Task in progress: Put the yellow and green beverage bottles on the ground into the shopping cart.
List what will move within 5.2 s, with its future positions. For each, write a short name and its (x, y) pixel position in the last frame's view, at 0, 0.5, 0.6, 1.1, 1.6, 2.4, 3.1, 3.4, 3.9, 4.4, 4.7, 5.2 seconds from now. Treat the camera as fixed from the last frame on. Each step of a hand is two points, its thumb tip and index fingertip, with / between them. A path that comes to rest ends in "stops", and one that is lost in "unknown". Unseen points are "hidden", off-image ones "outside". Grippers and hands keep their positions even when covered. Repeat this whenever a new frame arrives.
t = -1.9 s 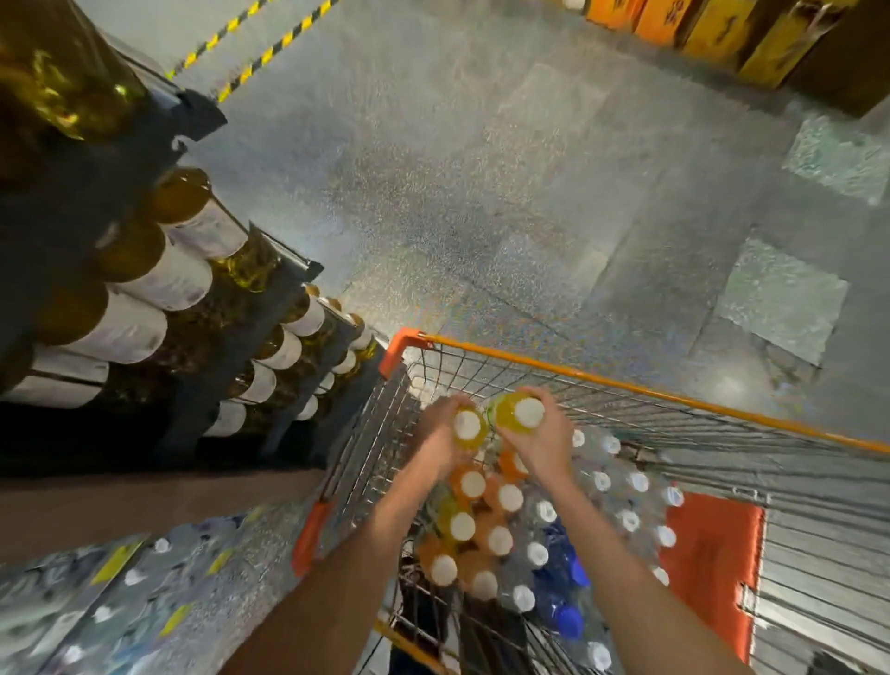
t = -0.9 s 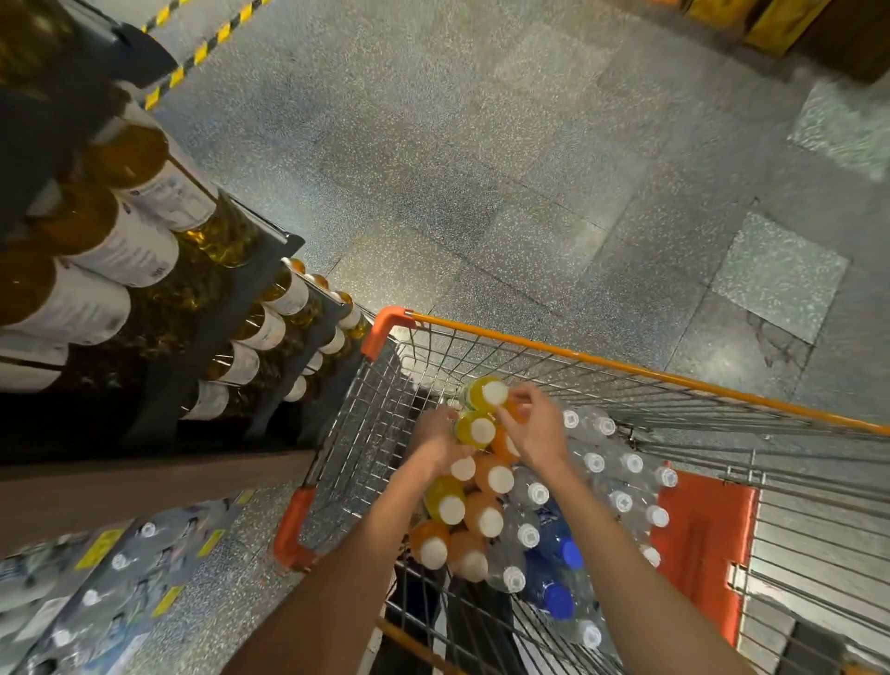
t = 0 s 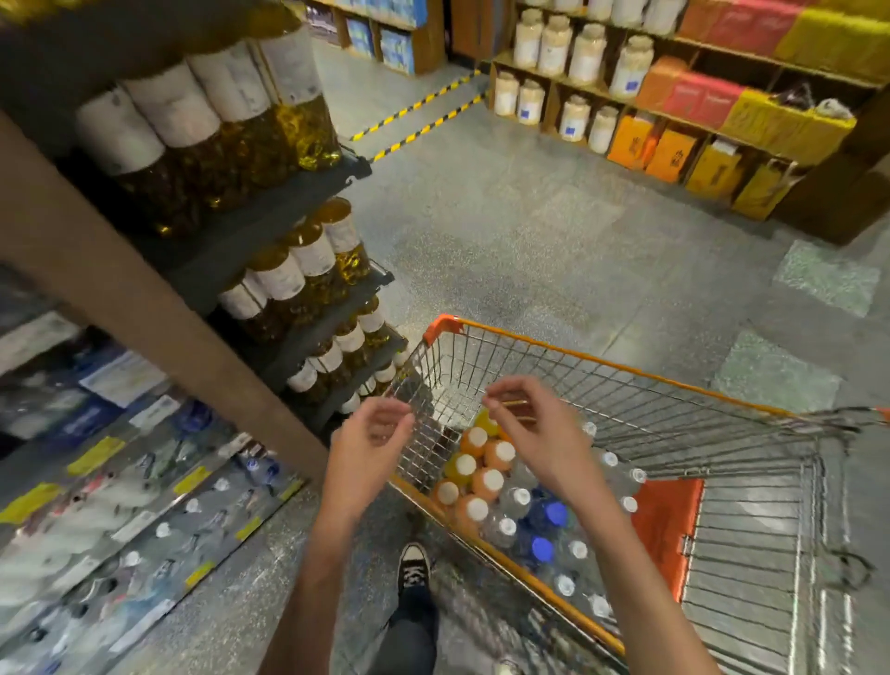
pale green drink bottle: hidden outside outside outside outside outside outside outside outside outside outside (224, 524)
pale green drink bottle: hidden outside outside outside outside outside outside outside outside outside outside (438, 471)
left hand: (411, 419)/(410, 411) outside outside outside outside outside outside outside outside outside outside (258, 548)/(199, 477)
right hand: (489, 401)/(491, 393) outside outside outside outside outside outside outside outside outside outside/(187, 657) (381, 498)/(462, 434)

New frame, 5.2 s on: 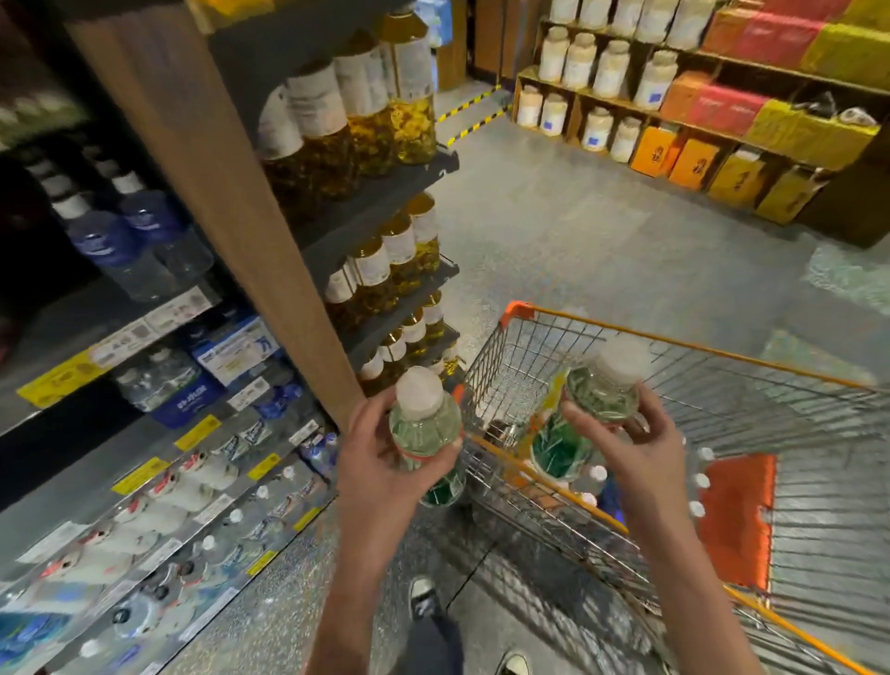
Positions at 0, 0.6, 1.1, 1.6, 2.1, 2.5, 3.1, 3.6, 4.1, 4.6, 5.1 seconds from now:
pale green drink bottle: (428, 437) (511, 360) (505, 421) (508, 452) (508, 453) (509, 432) stops
pale green drink bottle: (587, 408) (584, 357) (531, 389) (517, 424) (512, 428) (519, 413) stops
left hand: (463, 456)/(418, 392) (528, 377)/(519, 336) (519, 430)/(514, 404) (513, 452)/(504, 424) (521, 455)/(501, 429) (512, 409)/(500, 402) (369, 542)/(362, 535) outside outside outside outside
right hand: (564, 417)/(612, 373) (567, 370)/(592, 332) (523, 402)/(537, 376) (522, 440)/(508, 405) (522, 435)/(509, 400) (523, 409)/(528, 398) (404, 465)/(392, 456) outside outside outside outside

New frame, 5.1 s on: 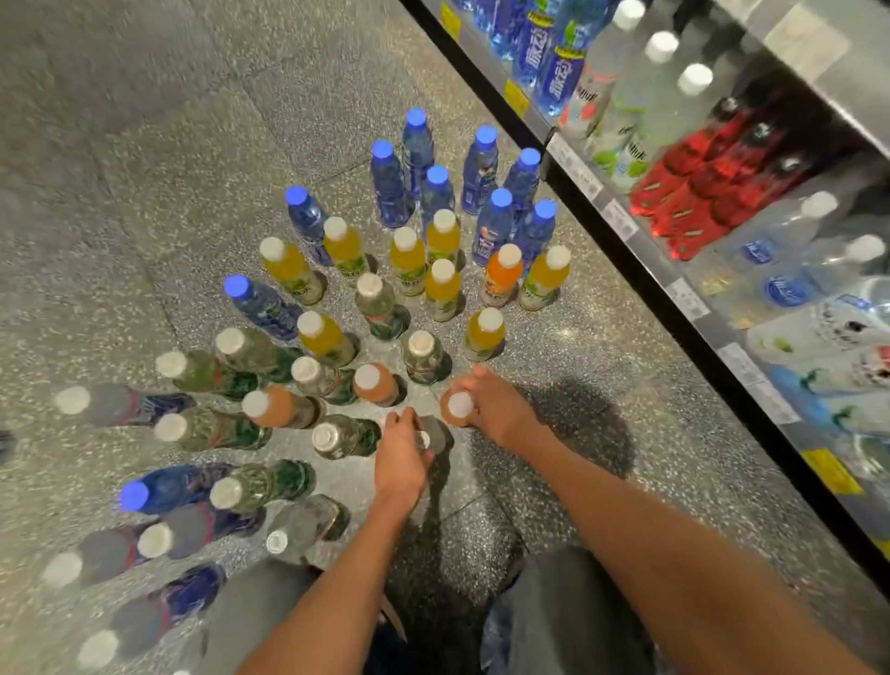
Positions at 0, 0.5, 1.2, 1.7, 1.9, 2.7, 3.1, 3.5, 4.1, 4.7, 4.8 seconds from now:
clear bottle with white label: (430, 438) (429, 484) hidden hidden hidden hidden hidden hidden hidden hidden hidden
peach drink bottle: (458, 406) (616, 437) hidden hidden hidden hidden hidden hidden hidden hidden hidden
left hand: (428, 454)/(420, 430) (451, 538)/(428, 459) unknown
right hand: (465, 415)/(458, 395) (671, 474)/(738, 397) unknown

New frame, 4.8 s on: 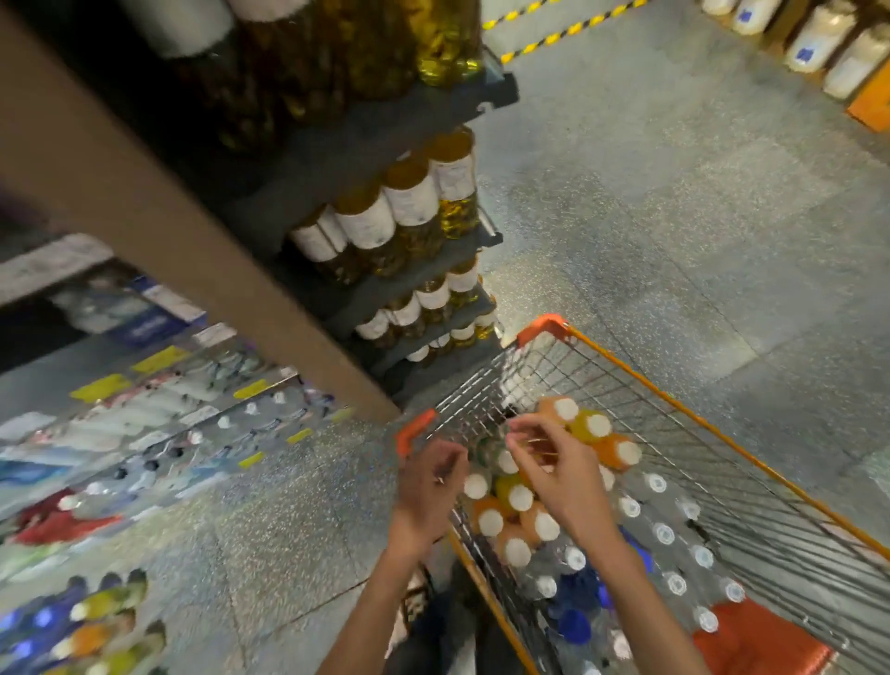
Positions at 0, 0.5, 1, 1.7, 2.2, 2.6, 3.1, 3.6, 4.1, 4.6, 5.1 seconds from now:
pale green drink bottle: hidden hidden outside outside outside outside outside outside outside outside (378, 477)
clear bottle with white label: hidden hidden outside outside outside outside outside outside outside outside (515, 581)
left hand: (465, 459)/(466, 465) outside outside outside outside outside outside outside outside outside (380, 548)/(371, 472)
right hand: (511, 446)/(510, 429) outside outside outside outside outside outside outside outside outside (476, 594)/(543, 558)

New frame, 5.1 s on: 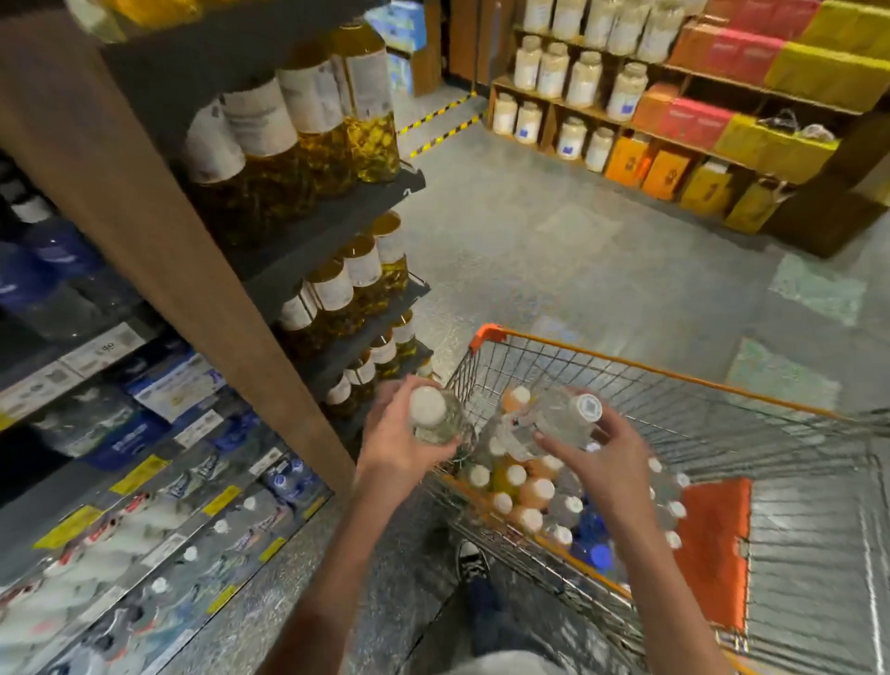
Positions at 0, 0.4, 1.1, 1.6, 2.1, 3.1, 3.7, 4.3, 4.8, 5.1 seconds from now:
pale green drink bottle: (437, 418) (488, 378) (471, 416) (470, 417) (469, 417) (468, 435) hidden hidden hidden hidden
clear bottle with white label: (553, 422) (522, 378) (471, 420) (467, 426) stops
left hand: (462, 447)/(441, 395) (488, 416)/(481, 375) (459, 437)/(465, 426) (463, 428)/(473, 411) (462, 434)/(468, 427) (454, 463)/(468, 435) (406, 460)/(400, 454) outside outside outside
right hand: (535, 442)/(563, 395) (509, 390)/(526, 358) (471, 426)/(479, 405) (482, 427)/(474, 410) (473, 471)/(473, 462) (481, 482)/(483, 456) (433, 409)/(426, 406) outside outside outside

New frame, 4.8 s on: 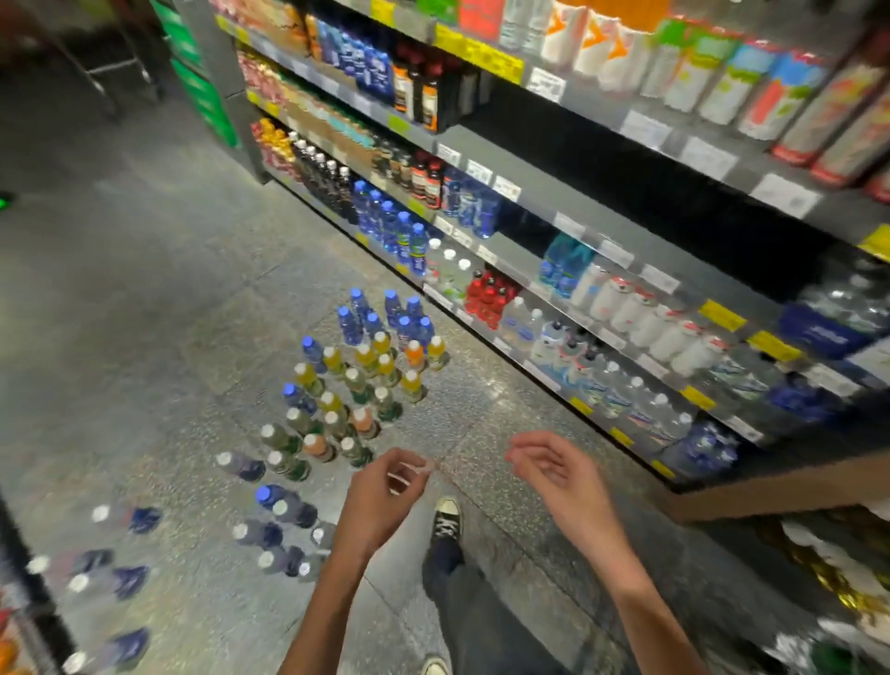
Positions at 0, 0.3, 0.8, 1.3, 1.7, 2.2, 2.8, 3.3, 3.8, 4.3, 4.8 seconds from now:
pale green drink bottle: (356, 451) (356, 451) (350, 447) (353, 455) (342, 431) (433, 397) (738, 499) outside outside outside outside
peach drink bottle: (364, 422) (364, 422) (364, 422) (360, 422) (378, 398) (515, 387) outside outside outside outside outside
left hand: (428, 474)/(427, 470) (343, 400)/(342, 396) (352, 440)/(334, 426) (357, 443)/(348, 435) (349, 421)/(335, 402) (446, 391)/(442, 349) (834, 557)/(850, 503) outside outside outside outside
right hand: (512, 460)/(511, 446) (409, 369)/(407, 363) (367, 416)/(368, 401) (354, 425)/(353, 414) (363, 397)/(372, 380) (498, 371)/(523, 358) outside outside outside outside outside

